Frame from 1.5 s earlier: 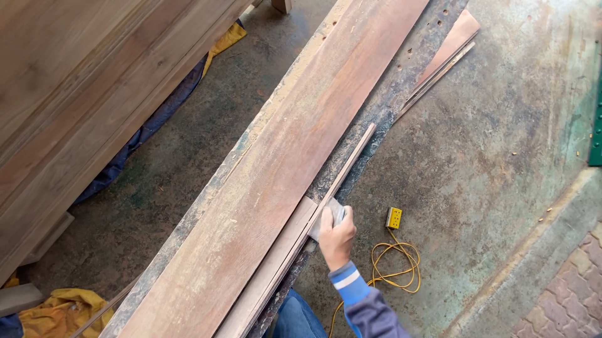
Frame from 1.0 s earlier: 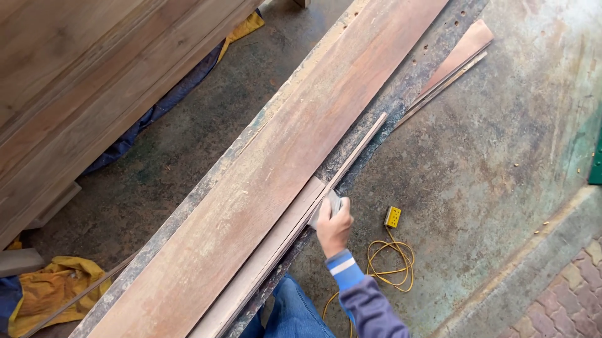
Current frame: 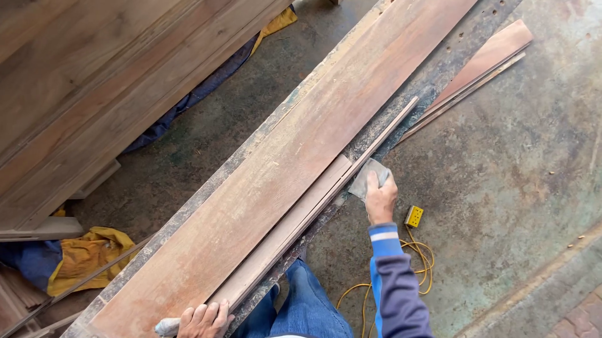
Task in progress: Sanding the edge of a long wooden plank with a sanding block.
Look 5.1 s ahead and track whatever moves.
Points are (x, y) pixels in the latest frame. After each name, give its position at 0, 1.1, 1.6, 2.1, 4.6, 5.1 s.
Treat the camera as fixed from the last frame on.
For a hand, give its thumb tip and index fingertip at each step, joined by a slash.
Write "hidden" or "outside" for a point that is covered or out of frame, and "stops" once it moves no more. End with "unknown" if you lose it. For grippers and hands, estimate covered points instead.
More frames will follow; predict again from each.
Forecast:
grey sanding block: (369, 178) (363, 167) (351, 177) (338, 190) (382, 133) (386, 123)
right hand: (374, 172)/(377, 173) (354, 166)/(361, 167) (346, 176)/(351, 174) (337, 193)/(338, 198) (386, 122)/(386, 123) (392, 111)/(398, 113)

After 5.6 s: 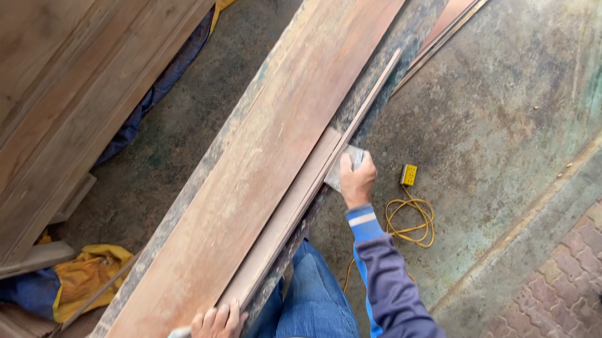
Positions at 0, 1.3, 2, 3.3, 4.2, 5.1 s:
grey sanding block: (344, 167) (279, 267) (311, 218) (263, 277) (291, 233) (292, 241)
left hand: (245, 312)/(236, 301) (240, 319)/(230, 306) (245, 313)/(233, 302) (249, 316)/(235, 305) (248, 316)/(235, 313) (248, 315)/(234, 317)
right hand: (346, 153)/(353, 154) (283, 256)/(288, 234) (299, 233)/(300, 214) (262, 297)/(254, 289) (284, 248)/(280, 235) (284, 255)/(277, 250)

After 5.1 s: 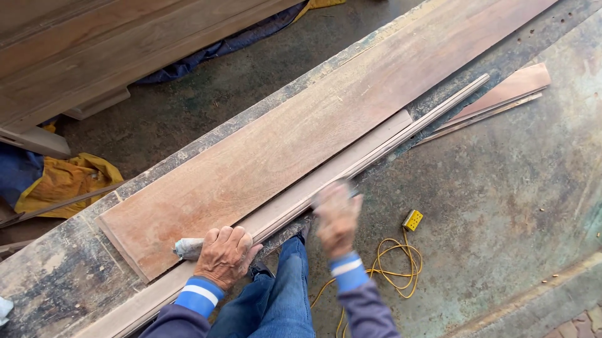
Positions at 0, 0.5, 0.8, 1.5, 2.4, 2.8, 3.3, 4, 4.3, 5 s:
grey sanding block: (335, 194) (344, 186) (284, 219) (387, 148) (333, 197) (337, 199) (334, 202) (327, 195) (331, 194) (306, 216)
left hand: (259, 247)/(246, 241) (259, 245)/(246, 240) (258, 245)/(246, 237) (262, 241)/(249, 233) (276, 249)/(260, 241) (270, 253)/(265, 247) (266, 261)/(253, 255) (264, 259)/(251, 253) (261, 257)/(248, 253) (255, 247)/(243, 235)
right hand: (322, 204)/(316, 198) (331, 193)/(325, 188) (276, 233)/(274, 222) (365, 164)/(361, 160) (330, 221)/(319, 206) (330, 217)/(318, 205) (327, 220)/(321, 205) (320, 205)/(367, 177) (323, 200)/(326, 189) (305, 206)/(318, 207)

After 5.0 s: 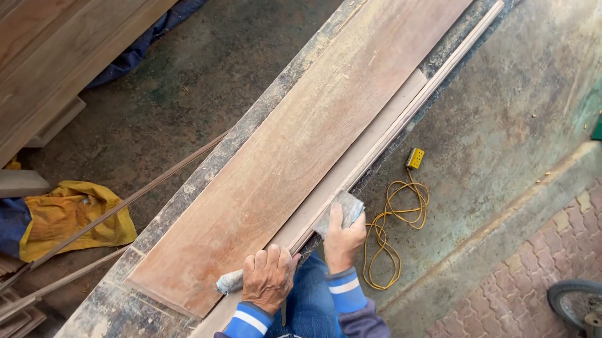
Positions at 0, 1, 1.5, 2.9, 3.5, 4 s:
grey sanding block: (340, 213) (354, 176) (366, 175) (383, 160) (385, 186) (379, 187)
left hand: (298, 256)/(284, 249) (295, 252)/(280, 243) (297, 254)/(283, 250) (308, 262)/(292, 253) stops
right hand: (337, 205)/(348, 201) (355, 163)/(373, 164) (360, 165)/(378, 166) (383, 149)/(392, 166) (384, 179)/(385, 182) (377, 178)/(379, 180)

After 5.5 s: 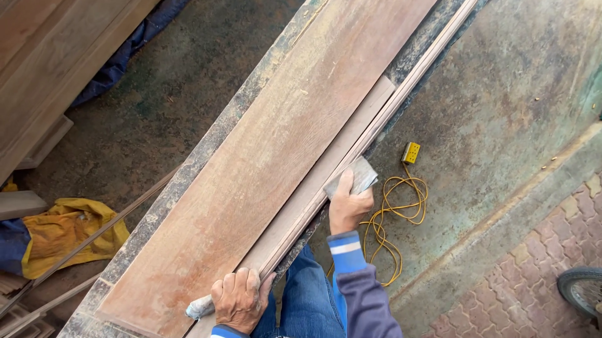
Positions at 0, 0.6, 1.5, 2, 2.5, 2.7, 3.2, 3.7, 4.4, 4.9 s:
grey sanding block: (352, 179) (308, 238) (309, 236) (302, 240) (299, 243) (301, 237) (307, 232) (294, 252) (286, 257) (286, 255)
left hand: (271, 278)/(254, 270) (269, 277)/(253, 272) (272, 286)/(254, 284) (284, 270)/(264, 269) stops
right hand: (349, 173)/(351, 177) (307, 229)/(309, 230) (320, 232)/(306, 229) (313, 234)/(304, 235) (308, 232)/(306, 236) (310, 227)/(306, 231) (317, 228)/(310, 230) (306, 243)/(298, 248) (294, 245)/(293, 250) (294, 246)/(295, 249)

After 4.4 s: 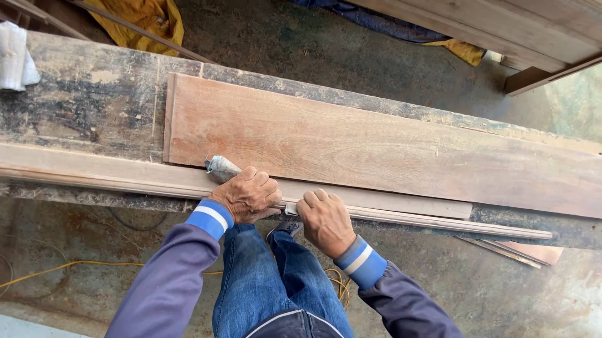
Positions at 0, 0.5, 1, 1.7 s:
grey sanding block: (294, 208) (298, 207) (390, 218) (377, 219)
right hand: (310, 209)/(307, 211) (311, 210)/(310, 211) (398, 217)/(397, 220) (386, 221)/(384, 219)

